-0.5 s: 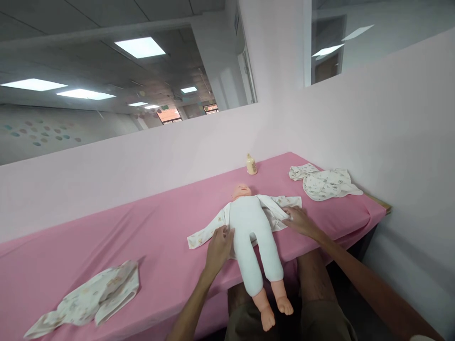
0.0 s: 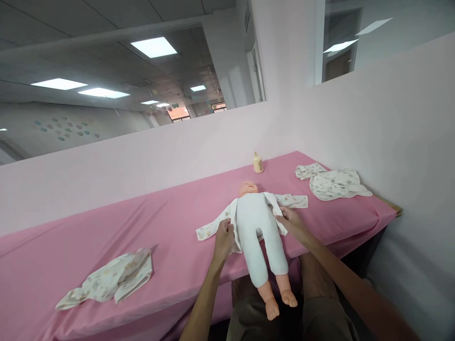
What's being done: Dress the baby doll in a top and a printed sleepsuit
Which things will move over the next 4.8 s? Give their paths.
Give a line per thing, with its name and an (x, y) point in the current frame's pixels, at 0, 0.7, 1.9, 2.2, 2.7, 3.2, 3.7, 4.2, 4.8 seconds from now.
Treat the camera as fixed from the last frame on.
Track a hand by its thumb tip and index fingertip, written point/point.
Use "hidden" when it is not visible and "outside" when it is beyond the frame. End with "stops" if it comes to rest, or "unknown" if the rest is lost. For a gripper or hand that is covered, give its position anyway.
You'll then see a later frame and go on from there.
white printed baby top: (270, 210) (252, 216) stops
left hand: (231, 224)/(231, 219) (243, 203)/(238, 207) (239, 197)/(242, 198) (240, 197)/(244, 197) (242, 198)/(246, 198) (247, 198)/(251, 197) (248, 198)/(252, 201) (246, 197)/(249, 201) (247, 206)/(248, 205)
right hand: (276, 215)/(274, 213) (254, 206)/(258, 203) (257, 194)/(254, 196) (256, 194)/(254, 197) (256, 194)/(253, 198) (253, 195)/(249, 196) (250, 197)/(245, 200) (253, 200)/(247, 198) (257, 204)/(254, 205)

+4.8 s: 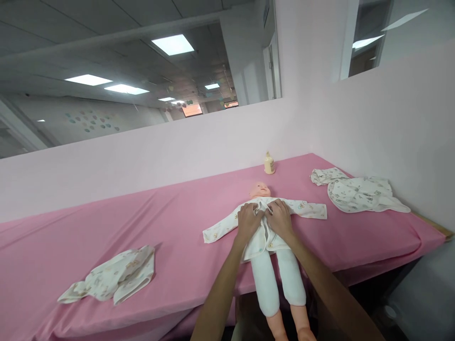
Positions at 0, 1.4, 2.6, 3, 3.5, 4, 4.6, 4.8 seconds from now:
white printed baby top: (264, 223) (265, 217) (263, 217) (264, 215) stops
left hand: (258, 211)/(260, 209) (256, 210)/(260, 210) (260, 210)/(257, 208) (259, 209)/(256, 207) (262, 220)/(260, 213) (263, 235)/(266, 232) (263, 228)/(268, 229) (264, 228)/(268, 226)
right hand: (269, 209)/(266, 210) (268, 209)/(263, 214) (265, 217)/(258, 217) (265, 218)/(260, 211) (272, 223)/(266, 218) (278, 229)/(273, 230) (274, 225)/(270, 224) (273, 225)/(269, 223)

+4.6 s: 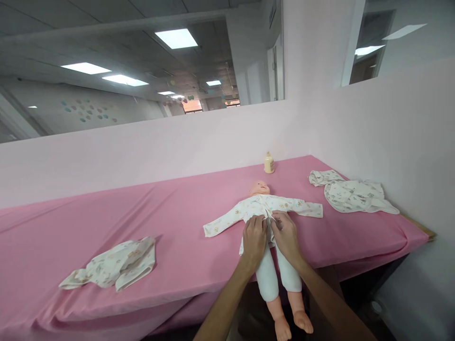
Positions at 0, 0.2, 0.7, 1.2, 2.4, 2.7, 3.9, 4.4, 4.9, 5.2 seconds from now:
left hand: (262, 224)/(267, 224) (264, 223)/(268, 222) (264, 219)/(268, 221) (265, 223)/(267, 221) (264, 220)/(266, 227) (263, 219)/(264, 228) (262, 218)/(264, 227) (263, 220)/(266, 223) (264, 221)/(265, 213) (265, 241)/(264, 227)
right hand: (274, 220)/(270, 219) (273, 220)/(268, 219) (272, 219)/(268, 220) (270, 219)/(267, 219) (269, 227)/(262, 221) (271, 228)/(264, 217) (272, 233)/(262, 217) (270, 233)/(261, 223) (271, 232)/(264, 220) (274, 243)/(270, 228)

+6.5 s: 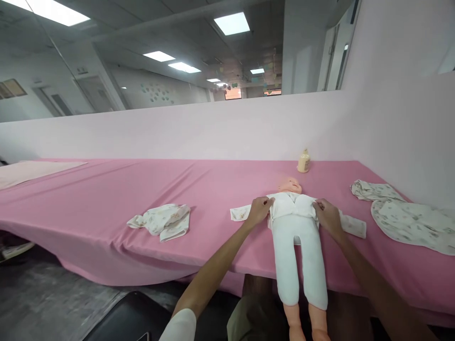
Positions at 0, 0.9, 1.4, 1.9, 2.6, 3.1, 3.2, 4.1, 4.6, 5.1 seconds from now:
white printed baby top: (293, 205) (300, 204) (298, 203) (293, 198) (306, 209) stops
white printed baby pants: (164, 221) (164, 221) (164, 221) (164, 221) (166, 222) (188, 224) (203, 239) hidden hidden hidden
left hand: (271, 200)/(265, 210) (266, 224)/(270, 216) (269, 210)/(274, 195) (268, 205)/(272, 194) (159, 230)/(158, 225) (184, 195)/(180, 193) (206, 191)/(199, 186) (272, 240)/(280, 202) (245, 208)/(249, 211) (260, 210)/(271, 205)
right hand: (315, 203)/(313, 206) (318, 226)/(321, 232) (316, 213)/(311, 214) (320, 209)/(318, 209) (320, 237)/(317, 224) (289, 231)/(283, 215) (263, 235)/(260, 212) (325, 217)/(315, 215) (341, 237)/(336, 247) (307, 234)/(296, 234)

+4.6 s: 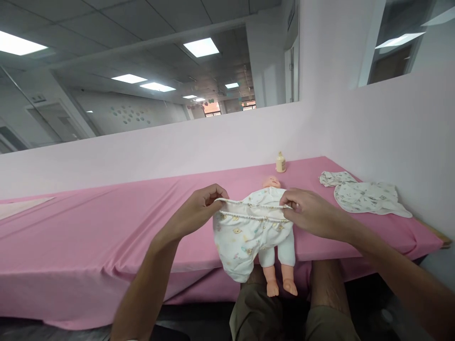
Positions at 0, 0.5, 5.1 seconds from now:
white printed baby pants: (245, 237) (244, 243) (305, 257)
left hand: (223, 201)/(226, 203) (231, 199)/(239, 195) (296, 266)/(290, 279)
right hand: (287, 208)/(285, 215) (264, 209)/(259, 212) unknown

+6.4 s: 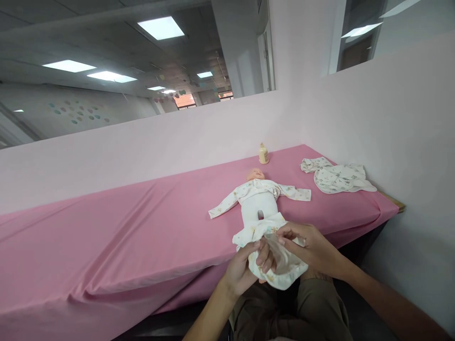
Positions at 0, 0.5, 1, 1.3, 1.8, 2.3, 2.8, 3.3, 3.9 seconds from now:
white printed baby pants: (276, 256) (274, 267) (271, 280) (247, 256) (245, 255) (256, 304) (261, 293) (262, 303) (262, 314)
left hand: (262, 242)/(260, 260) (261, 279)/(258, 291) (252, 290)/(265, 305) (237, 247)/(244, 249) (260, 260)/(269, 252) outside (249, 279)/(240, 262) unknown
right hand: (280, 242)/(275, 243) (268, 269)/(244, 250) unknown

